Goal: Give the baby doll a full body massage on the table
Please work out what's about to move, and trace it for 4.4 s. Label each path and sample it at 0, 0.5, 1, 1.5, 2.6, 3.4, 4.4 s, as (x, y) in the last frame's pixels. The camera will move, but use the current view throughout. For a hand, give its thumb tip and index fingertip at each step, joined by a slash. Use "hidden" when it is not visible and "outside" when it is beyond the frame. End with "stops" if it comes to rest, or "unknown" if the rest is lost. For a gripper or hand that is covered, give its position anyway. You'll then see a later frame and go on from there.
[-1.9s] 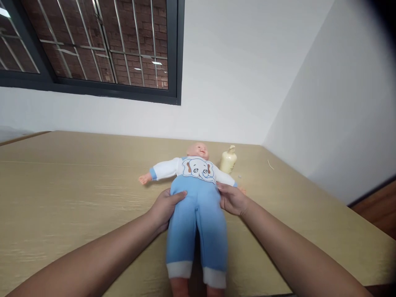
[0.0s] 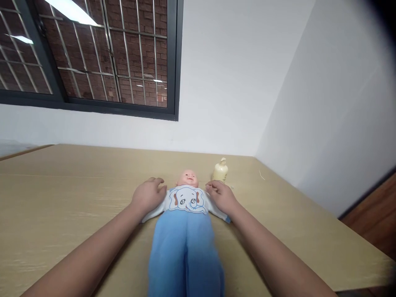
left hand: (165, 185)/(164, 183) (184, 172)/(183, 171) (185, 178)/(183, 173) stops
right hand: (208, 186)/(206, 187) (192, 172)/(189, 168) (189, 178)/(191, 172) stops

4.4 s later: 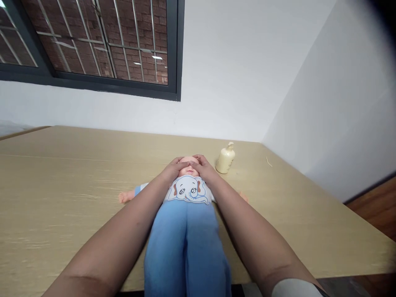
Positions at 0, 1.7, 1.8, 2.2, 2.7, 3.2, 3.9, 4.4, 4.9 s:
left hand: (190, 162)/(188, 159) (187, 162)/(188, 158) (190, 162)/(187, 158) (190, 162)/(187, 159) (189, 162)/(189, 158) (189, 161)/(189, 160) (190, 173)/(187, 157) (188, 167)/(185, 158) (189, 170)/(184, 156)

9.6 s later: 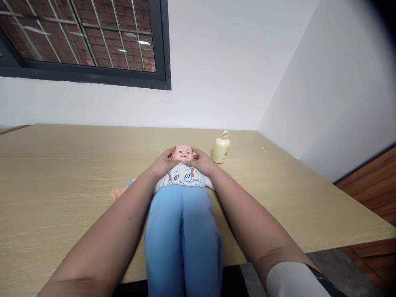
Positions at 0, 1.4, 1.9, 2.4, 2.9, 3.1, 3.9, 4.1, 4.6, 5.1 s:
left hand: (184, 161)/(178, 148) (215, 121)/(221, 134) (201, 122)/(209, 129) (160, 124)/(179, 127) (159, 125)/(176, 127) (154, 124)/(171, 127) (154, 128)/(171, 129) (148, 130)/(166, 129) (148, 125)/(167, 125) (158, 128)/(178, 130)
right hand: (183, 162)/(187, 149) (227, 141)/(222, 129) (224, 137)/(223, 128) (161, 164)/(162, 138) (159, 164)/(161, 138) (159, 166)/(160, 142) (156, 170)/(160, 144) (150, 176)/(152, 148) (153, 177)/(159, 142) (155, 173)/(163, 142)

